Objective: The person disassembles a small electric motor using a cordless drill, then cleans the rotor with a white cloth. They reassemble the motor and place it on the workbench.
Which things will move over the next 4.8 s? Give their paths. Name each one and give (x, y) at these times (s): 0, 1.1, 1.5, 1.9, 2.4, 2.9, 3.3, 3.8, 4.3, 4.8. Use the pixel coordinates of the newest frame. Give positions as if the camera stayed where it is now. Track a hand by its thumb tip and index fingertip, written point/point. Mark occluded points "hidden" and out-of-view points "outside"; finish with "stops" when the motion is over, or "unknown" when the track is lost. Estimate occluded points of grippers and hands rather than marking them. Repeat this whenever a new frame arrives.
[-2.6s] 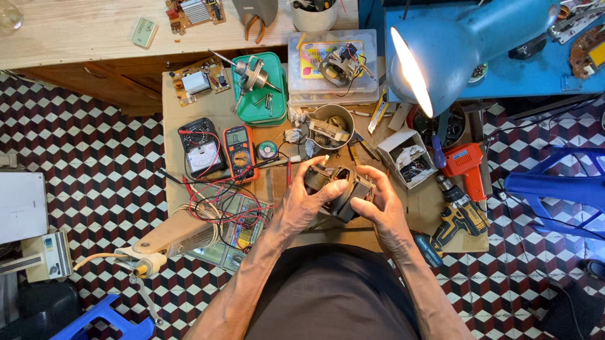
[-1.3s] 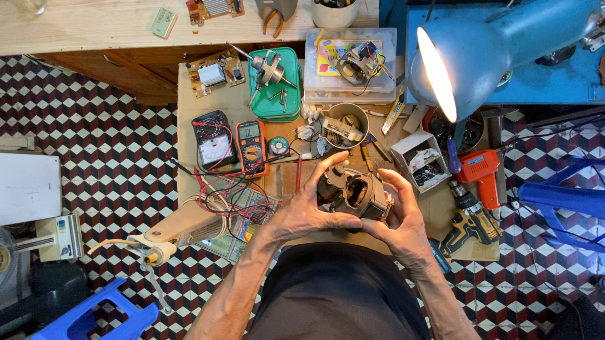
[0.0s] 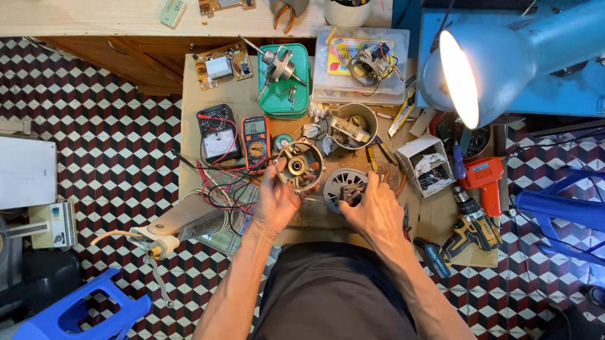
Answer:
metal motor end cap with gearbox: (299, 167) (332, 160) (335, 165) (353, 161) (378, 203) (390, 198) (387, 187) (350, 211) (301, 246) (316, 219)
yellow and black cordless drill: (469, 229) (469, 229) (469, 229) (469, 229) (487, 230) (520, 254) outside (567, 294) (474, 296) (455, 290)
left hand: (272, 162)/(296, 152) (311, 151)/(338, 151) (319, 153)/(346, 151) (337, 158)/(358, 150) (377, 201)/(383, 186) (401, 201)/(394, 174) (401, 207)/(379, 156) (363, 237)/(342, 192) (316, 252)/(282, 243) (329, 231)/(293, 218)
right hand: (342, 204)/(372, 179) (454, 214)/(445, 210) (456, 208)/(436, 206) (495, 263)/(500, 252) (468, 230)/(468, 229) (488, 249)/(488, 247) (563, 284)/(560, 262) (514, 288)/(511, 248) (459, 294)/(455, 263) (451, 301)/(445, 274)

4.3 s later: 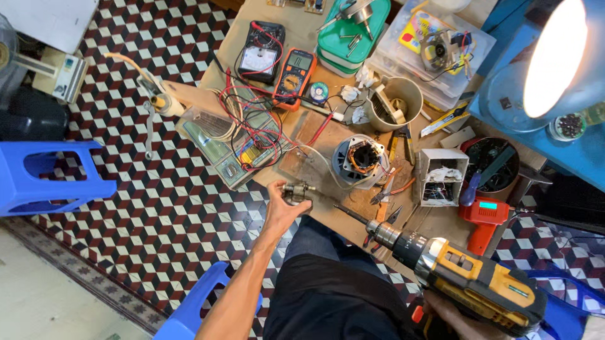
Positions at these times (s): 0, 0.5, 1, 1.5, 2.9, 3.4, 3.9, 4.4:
metal motor end cap with gearbox: (298, 193) (323, 176) (305, 154) (307, 167) stops
yellow and black cordless drill: (463, 279) (437, 271) (351, 229) (316, 187) (303, 165) (315, 165) (312, 173) (315, 159)
left hand: (311, 201)/(283, 179) (331, 191)/(306, 161) (316, 165)/(300, 144) (307, 171)/(307, 155) (307, 171)/(305, 156) (330, 162)/(332, 154) (328, 169)/(328, 167) (331, 168)/(328, 166)
right hand: (437, 285)/(446, 258) (421, 293)/(426, 269) (346, 262)/(357, 245) (311, 222)/(319, 222) (306, 205)/(320, 204) (310, 207)/(321, 205) (310, 226)/(315, 230) (309, 213)/(316, 214)

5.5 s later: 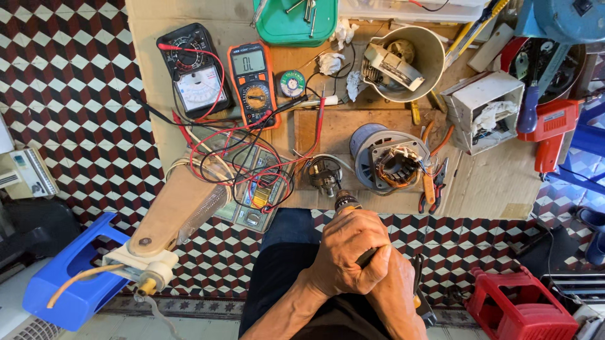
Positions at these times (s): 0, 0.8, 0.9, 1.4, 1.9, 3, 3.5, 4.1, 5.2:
yellow and black cordless drill: (360, 238) (377, 230) (377, 229) (369, 234) (378, 229) (376, 224) (366, 221) (363, 225) (370, 231)
left hand: (388, 247)/(383, 245) (314, 215)/(310, 203) (317, 202)/(301, 185) (329, 183)/(311, 170) (328, 183)/(310, 169) (328, 182)/(306, 170) (324, 186)/(313, 171) (374, 213)/(373, 224) (373, 216)/(379, 225)
right hand: (364, 254)/(372, 252) (366, 249)/(382, 227) (366, 247)/(379, 233) (360, 253)/(373, 231) (363, 250)/(375, 231) (359, 243)/(372, 225) (354, 238)/(369, 219) (356, 246)/(365, 241) (364, 248)/(373, 238)

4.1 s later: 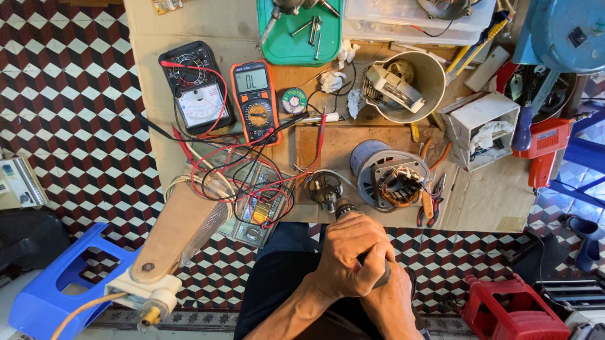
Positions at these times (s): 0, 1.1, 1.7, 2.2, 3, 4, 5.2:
metal motor end cap with gearbox: (325, 190) (325, 190) (325, 190) (331, 181) (332, 182) (301, 202) (301, 202)
yellow and black cordless drill: (364, 246) (370, 252) (384, 239) (379, 271) (364, 251) (356, 248) (360, 251)
left hand: (382, 248)/(381, 257) (381, 252)/(387, 260) (311, 213)/(308, 200) (326, 189)/(316, 179) (326, 190)/(316, 182) (360, 281)/(354, 254) (343, 269)/(343, 261)
right hand: (356, 267)/(366, 262) (365, 270)/(374, 259) (361, 257)/(371, 251) (357, 286)/(362, 274) (347, 268)/(357, 257) (341, 265)/(346, 249) (351, 263)/(360, 252)

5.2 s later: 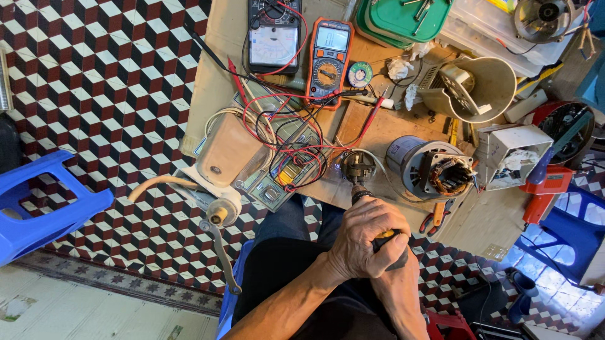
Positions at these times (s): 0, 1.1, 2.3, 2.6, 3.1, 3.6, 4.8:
metal motor end cap with gearbox: (357, 167) (357, 167) (356, 168) (358, 173) (358, 164) (355, 162) (366, 182)
yellow and black cordless drill: (384, 238) (390, 233) (524, 248) (508, 230) (515, 236) stops
left hand: (402, 237)/(399, 232) (334, 188)/(335, 179) (343, 175)/(333, 168) (346, 180)/(338, 176) (348, 175)/(341, 167) (345, 172)/(341, 167) (340, 160)/(335, 148)
right hand: (370, 248)/(380, 240) (371, 251)/(376, 240) (510, 243)/(501, 232) (493, 235)/(491, 230) (396, 236)/(404, 217) (353, 174)/(372, 154) (369, 198)/(384, 179)

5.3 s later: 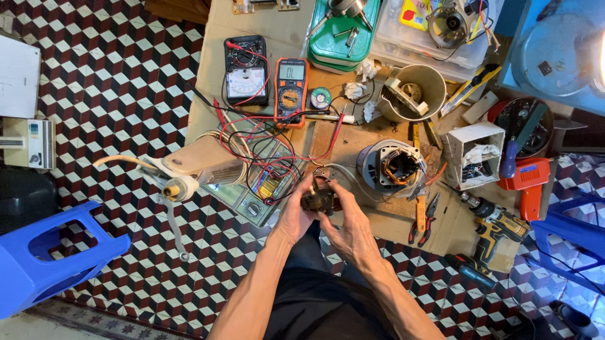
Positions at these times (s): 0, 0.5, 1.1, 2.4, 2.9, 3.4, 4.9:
metal motor end cap with gearbox: (320, 196) (332, 194) (373, 197) (341, 185) (326, 171) (323, 158) (318, 158)
yellow and black cordless drill: (493, 229) (493, 229) (493, 229) (522, 251) (500, 233) (446, 242) (458, 238)
left hand: (305, 177)/(325, 179) (307, 163)/(351, 168) (352, 172)/(377, 178) (317, 181)/(334, 165) (309, 178)/(317, 152) (324, 173)/(320, 141) (333, 183)/(317, 139)
right hand: (322, 214)/(334, 183) (355, 209)/(361, 193) (399, 201)/(399, 192) (501, 266)/(502, 267) (475, 257)/(458, 241) (431, 263)/(414, 245) (420, 252)/(426, 246)

